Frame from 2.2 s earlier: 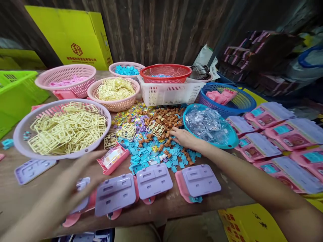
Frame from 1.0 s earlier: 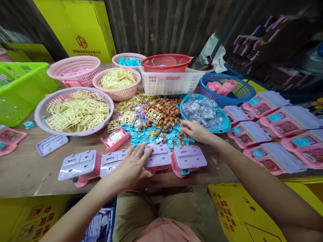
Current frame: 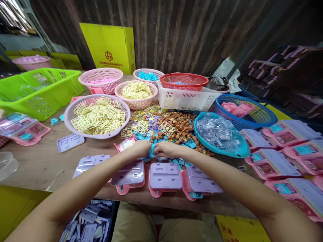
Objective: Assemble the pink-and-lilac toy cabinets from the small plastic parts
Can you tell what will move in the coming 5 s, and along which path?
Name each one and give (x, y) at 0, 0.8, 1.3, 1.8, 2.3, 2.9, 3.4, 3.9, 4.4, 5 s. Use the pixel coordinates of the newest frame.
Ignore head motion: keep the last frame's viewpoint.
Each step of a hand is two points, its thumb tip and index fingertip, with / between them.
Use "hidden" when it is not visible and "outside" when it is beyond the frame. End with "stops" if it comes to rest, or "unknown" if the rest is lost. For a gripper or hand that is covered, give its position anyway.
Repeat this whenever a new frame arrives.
pink-and-lilac toy cabinet: (165, 179) (165, 179) (165, 179) (169, 179) (170, 178) (168, 175) (168, 175) (169, 175) (168, 172) (167, 172)
small blue plastic part: hidden (208, 199) (195, 199) (183, 193) (183, 201) (170, 189) (168, 183) (168, 181) (166, 179) (165, 175)
small blue plastic part: hidden (142, 154) (141, 206) hidden hidden hidden hidden hidden hidden hidden
left hand: (145, 152)/(147, 154) (141, 158)/(151, 155) (142, 200)/(154, 187) (162, 188)/(162, 171) (166, 190)/(165, 169) (162, 178)/(160, 163) (160, 176)/(159, 163) (161, 174)/(161, 163) (158, 172)/(158, 161) (167, 182)/(158, 161)
right hand: (159, 156)/(156, 157) (201, 206)/(198, 196) (196, 203)/(193, 192) (186, 207)/(180, 182) (183, 204)/(182, 189) (167, 192)/(171, 183) (166, 191)/(169, 188) (166, 188)/(166, 186) (165, 187)/(165, 187) (174, 181)/(171, 175)

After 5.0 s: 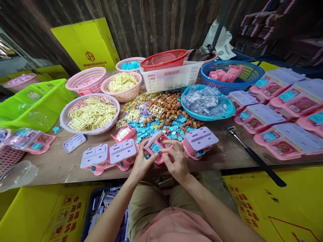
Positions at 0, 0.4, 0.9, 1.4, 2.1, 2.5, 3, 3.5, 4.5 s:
pink-and-lilac toy cabinet: (158, 146) (160, 145) (159, 145) (161, 146) (165, 147) stops
small blue plastic part: (156, 148) (158, 149) (157, 149) (158, 152) (164, 158) stops
small blue plastic part: hidden hidden hidden hidden hidden (143, 179) (124, 180) (125, 181) (135, 168)
left hand: (158, 153)/(150, 139) (160, 155)/(151, 139) (160, 154)/(152, 138) (161, 156)/(154, 139) (166, 164)/(159, 141) (129, 162)/(146, 156) (116, 168)/(125, 168) (114, 175)/(123, 171) (127, 168)/(123, 153)
right hand: (163, 150)/(160, 146) (159, 148)/(163, 131) (158, 148)/(164, 132) (158, 150)/(168, 135) (165, 156)/(174, 138) (153, 178)/(144, 171) (126, 186)/(126, 171) (115, 188)/(119, 184) (133, 174)/(137, 168)

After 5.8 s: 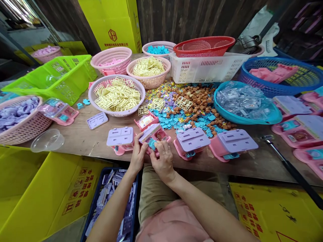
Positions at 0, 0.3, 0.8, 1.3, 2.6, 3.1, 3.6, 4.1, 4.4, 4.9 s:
pink-and-lilac toy cabinet: (153, 138) (153, 138) (152, 137) (153, 139) (160, 144) stops
small blue plastic part: (152, 144) (150, 143) (149, 142) (150, 143) (155, 154) stops
small blue plastic part: hidden hidden hidden hidden hidden (206, 100) (162, 135) (125, 151) (124, 149) (121, 147)
left hand: (146, 142)/(144, 134) (149, 145)/(142, 132) (153, 145)/(142, 132) (153, 145)/(143, 133) (204, 129)/(208, 125) (208, 102)/(208, 101) (139, 137)/(141, 115) (118, 150)/(117, 135) (116, 145)/(114, 137) (113, 146)/(113, 138)
right hand: (152, 148)/(151, 145) (152, 149)/(150, 144) (154, 139)/(161, 127) (155, 140)/(161, 129) (204, 115)/(206, 111) (210, 97)/(205, 100) (162, 142)/(154, 137) (124, 157)/(122, 150) (123, 154)/(124, 145) (116, 151)/(120, 147)

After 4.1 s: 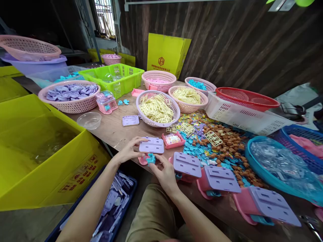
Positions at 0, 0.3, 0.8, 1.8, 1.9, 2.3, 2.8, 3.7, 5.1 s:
pink-and-lilac toy cabinet: (150, 149) (150, 148) (151, 149) (153, 148) (153, 148) (152, 146) (152, 147) (175, 156) (175, 156)
small blue plastic part: (151, 159) (152, 156) (149, 153) (146, 152) (146, 152) (144, 149) (145, 151) (145, 157) (145, 157)
left hand: (146, 154)/(149, 140) (146, 149)/(144, 141) (143, 149)/(143, 141) (150, 155)/(145, 139) (150, 154)/(144, 139) (149, 153)/(144, 139) (150, 153)/(145, 138) (143, 153)/(148, 131) (199, 126)/(199, 124)
right hand: (150, 163)/(149, 156) (151, 160)/(155, 152) (146, 155)/(149, 152) (148, 158)/(148, 153) (148, 158)/(148, 153) (148, 156)/(147, 153) (151, 148)/(161, 136) (246, 182)/(242, 173) (209, 127)/(204, 127)

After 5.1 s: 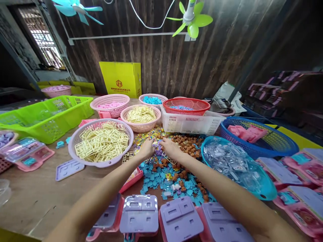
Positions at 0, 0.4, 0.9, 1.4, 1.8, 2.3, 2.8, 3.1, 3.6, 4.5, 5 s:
bunch of small purple knobs: hidden hidden hidden hidden (151, 151) (155, 154) (159, 157) outside hidden hidden hidden
left hand: (154, 147)/(155, 144) (159, 146)/(157, 143) (159, 144)/(156, 143) (161, 139)/(161, 141) (155, 145)/(157, 151) (158, 156)/(157, 153) (163, 152)/(160, 155) outside outside (219, 217)/(206, 210) (219, 218)/(207, 210)
right hand: (163, 146)/(159, 146) (156, 147)/(156, 144) (157, 147)/(157, 143) (158, 141)/(158, 141) (174, 154)/(173, 159) unknown

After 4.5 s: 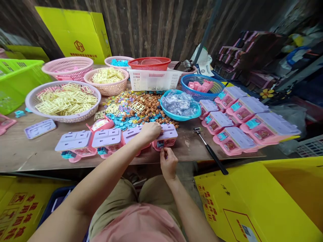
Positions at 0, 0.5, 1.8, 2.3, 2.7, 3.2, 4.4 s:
bunch of small purple knobs: hidden hidden hidden (124, 178) (131, 181) (126, 180) (133, 160)
left hand: (163, 131)/(158, 131) (163, 132)/(159, 132) (141, 147)/(139, 158) (129, 167)/(130, 171) (132, 169)/(134, 171) (130, 167)/(132, 176) (131, 156)/(132, 161)
right hand: (163, 150)/(160, 151) (161, 149)/(159, 152) (140, 154)/(141, 154) (138, 174)/(136, 175) (132, 177)/(131, 180) (132, 170)/(133, 175) (136, 159)/(134, 163)

